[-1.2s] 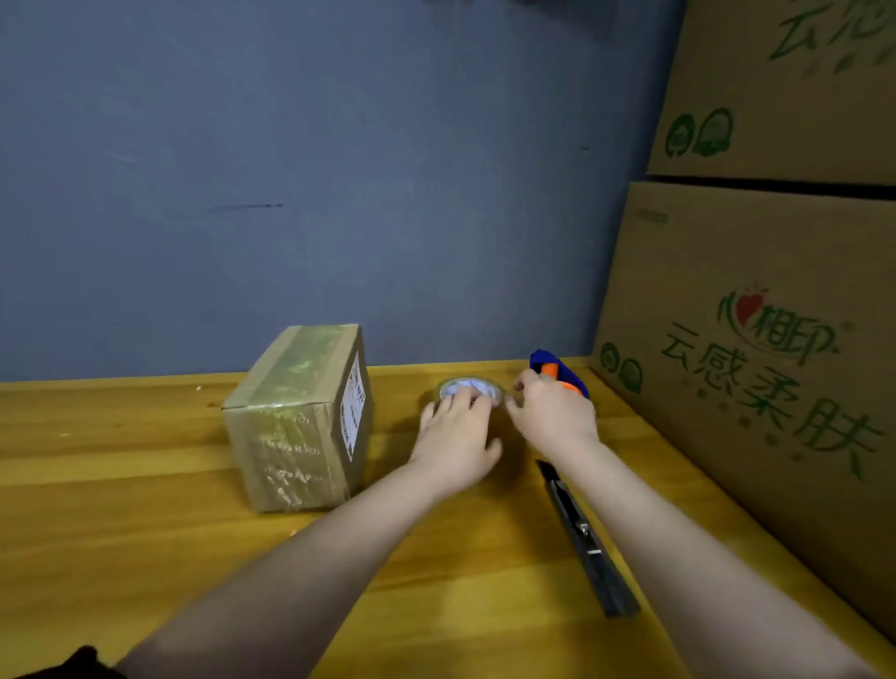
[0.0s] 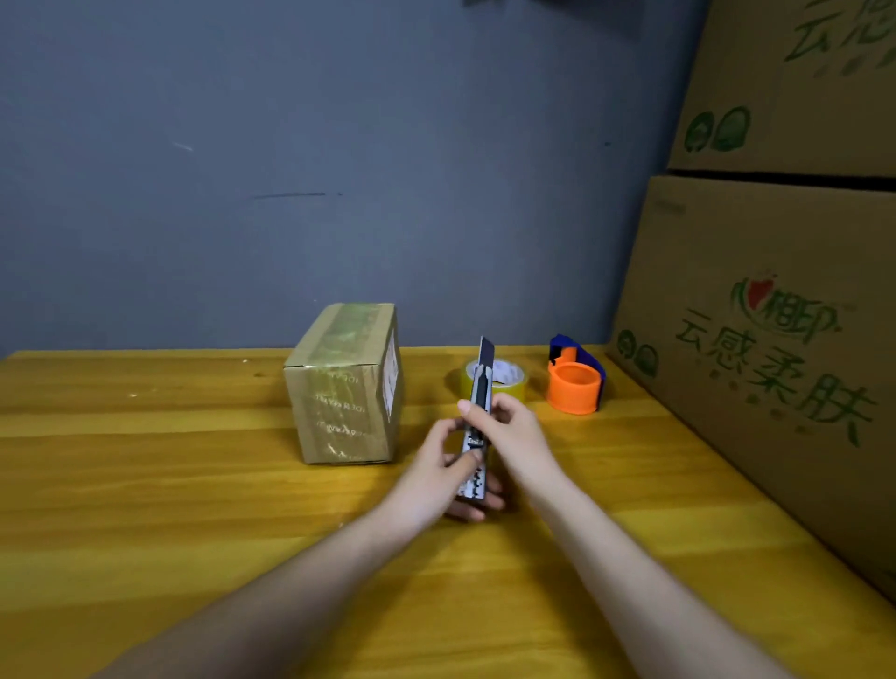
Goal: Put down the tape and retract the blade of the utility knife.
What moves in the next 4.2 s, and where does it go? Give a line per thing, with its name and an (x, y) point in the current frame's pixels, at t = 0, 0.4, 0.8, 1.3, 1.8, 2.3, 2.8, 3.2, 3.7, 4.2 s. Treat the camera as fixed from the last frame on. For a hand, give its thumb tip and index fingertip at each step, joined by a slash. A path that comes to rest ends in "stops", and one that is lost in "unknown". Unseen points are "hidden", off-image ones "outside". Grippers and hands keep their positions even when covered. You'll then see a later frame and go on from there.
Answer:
black and silver utility knife: (477, 424) (445, 421) (442, 429) (437, 432) (436, 435) (436, 436) (437, 421) (450, 412) (447, 405) (444, 402)
left hand: (481, 450)/(478, 428) (447, 442)/(454, 455) (438, 442)/(453, 454) (445, 454)/(464, 444) (445, 477)/(466, 454) (445, 496)/(469, 456) (445, 470)/(443, 448) (455, 469)/(439, 408) (442, 421)/(448, 414) (431, 411)/(430, 409)
right hand: (458, 405)/(475, 417) (442, 406)/(421, 415) (433, 419)/(420, 409) (428, 429)/(414, 433) (422, 446)/(411, 430) (420, 466)/(413, 430) (431, 431)/(425, 432) (444, 415)/(444, 413) (444, 401)/(444, 402) (437, 398)/(440, 412)

